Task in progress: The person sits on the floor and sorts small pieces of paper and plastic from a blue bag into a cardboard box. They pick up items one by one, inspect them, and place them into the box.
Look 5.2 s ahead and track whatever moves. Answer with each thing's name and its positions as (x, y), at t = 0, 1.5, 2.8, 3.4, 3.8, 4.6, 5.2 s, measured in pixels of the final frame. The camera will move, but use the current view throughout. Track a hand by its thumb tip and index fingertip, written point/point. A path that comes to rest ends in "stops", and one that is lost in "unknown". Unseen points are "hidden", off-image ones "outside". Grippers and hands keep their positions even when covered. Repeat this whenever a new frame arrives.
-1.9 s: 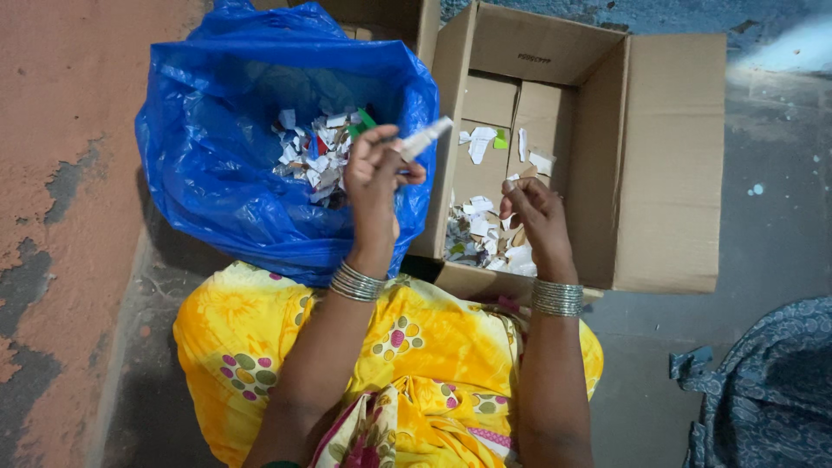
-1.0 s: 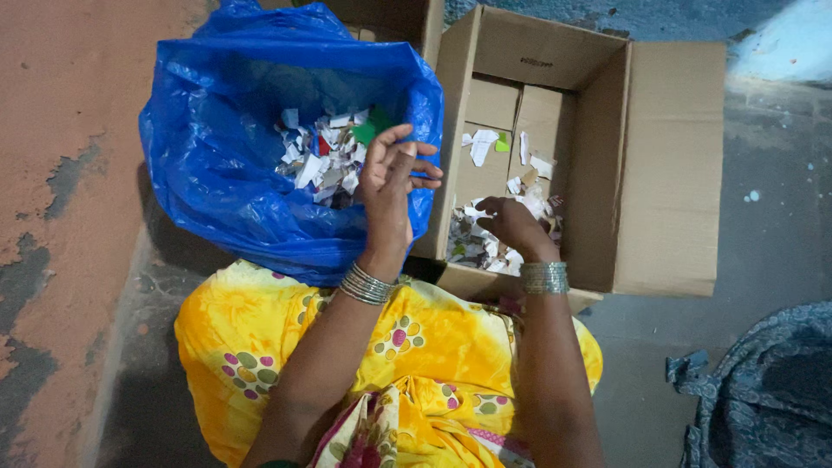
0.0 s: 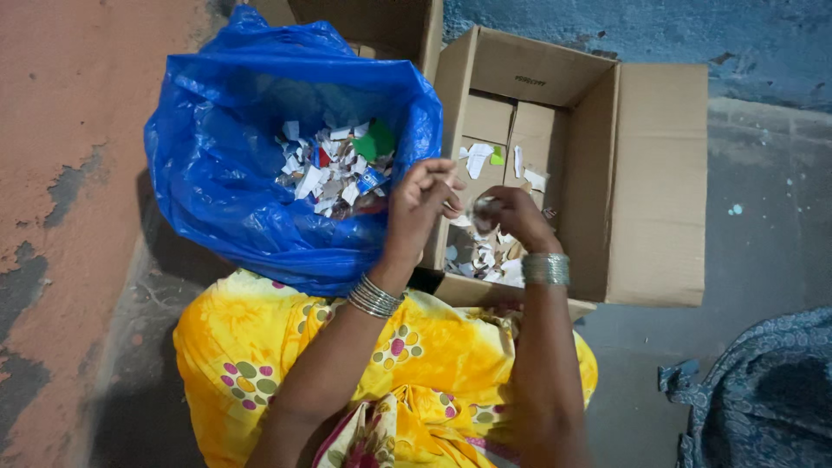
handful of mixed paper and plastic scraps: (485, 214) (519, 220) (509, 224) (518, 220) (509, 227) (515, 226) (518, 228)
left hand: (448, 179)/(453, 166) (489, 220)/(484, 215) (489, 215)/(487, 208) (378, 154)/(364, 113) (488, 212)/(490, 205) (489, 213)/(493, 196) (489, 213)/(491, 206)
right hand: (482, 210)/(478, 207) (525, 208)/(513, 200) (497, 231)/(489, 213) (501, 231)/(493, 208) (490, 235)/(485, 217) (504, 215)/(499, 213) (507, 209)/(501, 213)

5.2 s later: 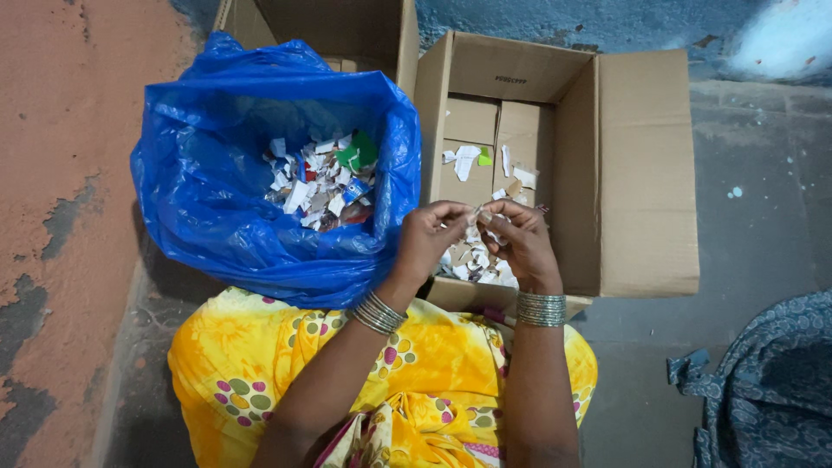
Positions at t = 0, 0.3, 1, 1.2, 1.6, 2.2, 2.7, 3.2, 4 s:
small white angular scrap: (473, 216) (472, 216) (475, 217) (472, 216) (349, 135) (346, 177) stops
left hand: (470, 219)/(472, 212) (463, 215)/(466, 213) (468, 215)/(467, 214) (462, 210)/(461, 208) (374, 163)/(348, 133) (481, 241)/(473, 228) (468, 219)/(469, 219) (465, 212)/(467, 209) (486, 240)/(484, 225)
right hand: (487, 214)/(483, 218) (489, 212)/(486, 216) (485, 215)/(482, 218) (491, 211)/(485, 216) (513, 195)/(485, 207) (511, 191)/(474, 205) (487, 221)/(485, 218) (494, 211)/(484, 216) (521, 190)/(470, 201)

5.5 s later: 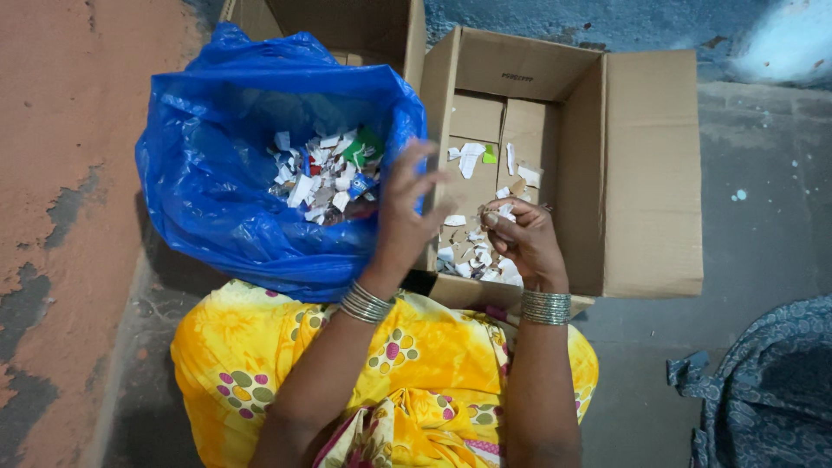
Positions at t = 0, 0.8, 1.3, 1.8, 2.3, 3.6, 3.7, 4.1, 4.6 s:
handful of mixed paper and plastic scraps: (499, 218) (502, 221) (495, 230) (494, 235) (489, 236) (494, 235) (495, 234) (499, 225) (495, 220)
left hand: (453, 194)/(447, 174) (368, 153)/(346, 135) (485, 229)/(484, 211) (426, 182)/(428, 177) (476, 230)/(478, 215) (466, 206)/(459, 207) (443, 191)/(436, 193) (450, 208)/(459, 181) (491, 239)/(497, 227)
right hand: (490, 217)/(488, 212) (504, 205)/(490, 206) (523, 191)/(490, 213) (521, 190)/(470, 218) (524, 188)/(470, 196) (530, 181)/(474, 187) (532, 183)/(476, 187) (541, 179)/(490, 174) (537, 182)/(491, 176)

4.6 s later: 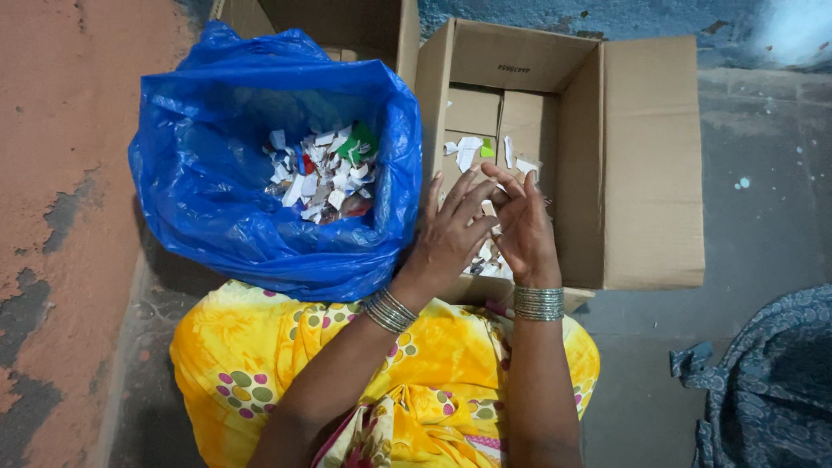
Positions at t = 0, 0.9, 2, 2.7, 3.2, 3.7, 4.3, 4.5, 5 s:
small bunch of white scraps: hidden hidden hidden hidden hidden hidden hidden (452, 227) (479, 212)
left hand: (488, 233)/(493, 221) (427, 184)/(427, 178) (370, 158)/(336, 116) (432, 186)/(429, 171) (469, 217)/(467, 209) (362, 156)/(333, 126) (382, 166)/(368, 142) (412, 179)/(408, 164) (467, 211)/(465, 201)
right hand: (534, 175)/(487, 170) (503, 197)/(494, 192) (484, 240)/(474, 234) (477, 239)/(473, 235) (487, 215)/(490, 203) (464, 229)/(462, 217) (437, 252)/(429, 247) (455, 223)/(455, 222) (485, 219)/(482, 213)

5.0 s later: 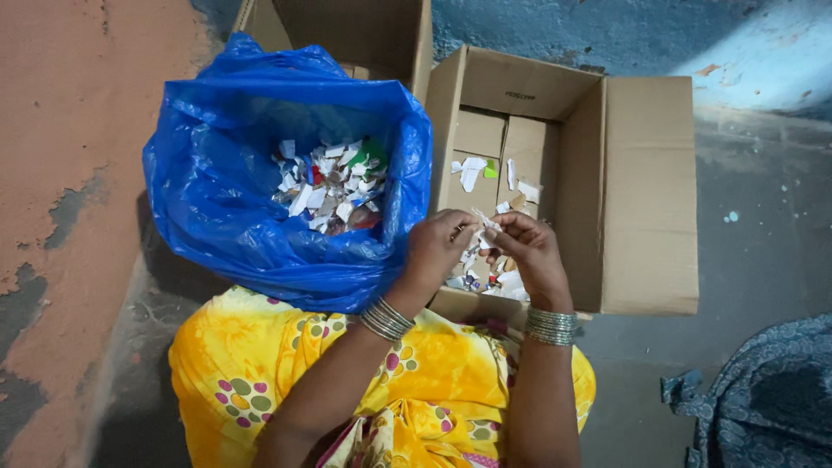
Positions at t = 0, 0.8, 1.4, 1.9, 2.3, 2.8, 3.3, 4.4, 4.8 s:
small bunch of white scraps: (486, 226) (508, 220) (521, 217) (502, 219) (497, 214) (499, 229) (495, 219) hidden hidden
white squarish plastic piece: hidden hidden (452, 203) (321, 166) stops
left hand: (475, 225)/(473, 215) (477, 234)/(474, 201) (447, 202)/(450, 190) (482, 233)/(478, 204) (489, 236)/(491, 223) (491, 245)/(493, 239) (402, 182)/(391, 149) (382, 164)/(345, 142) (395, 173)/(372, 151)
right hand: (492, 233)/(489, 227) (521, 221)/(514, 213) (532, 214)/(528, 204) (520, 217)/(510, 209) (511, 218)/(501, 211) (510, 221)/(506, 212) (517, 216)/(505, 205) (526, 222)/(526, 215) (513, 256)/(517, 253)

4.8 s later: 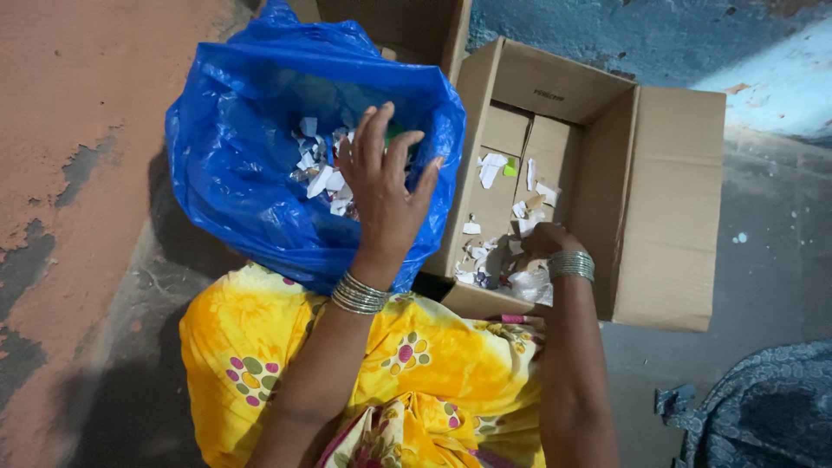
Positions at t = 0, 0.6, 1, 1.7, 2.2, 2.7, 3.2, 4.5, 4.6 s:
clear plastic wrapper: (526, 281) (501, 229) (503, 230) (504, 234) (500, 227) (492, 233) (497, 226) (503, 212) (506, 210)
left hand: (439, 162)/(419, 138) (499, 236)/(502, 197) (493, 241)/(520, 208) (496, 224)/(498, 221) (501, 227)/(506, 230) (504, 232)/(504, 225) (503, 229)/(500, 229) (511, 230)/(511, 228) (512, 234)/(513, 231)
right hand: (528, 256)/(532, 253) (525, 239)/(529, 224) (538, 236)/(538, 222) (540, 242)/(543, 217) (545, 226)/(540, 220) (523, 222)/(521, 226) (514, 208)/(517, 229) (531, 207)/(525, 210) (533, 206)/(528, 208)

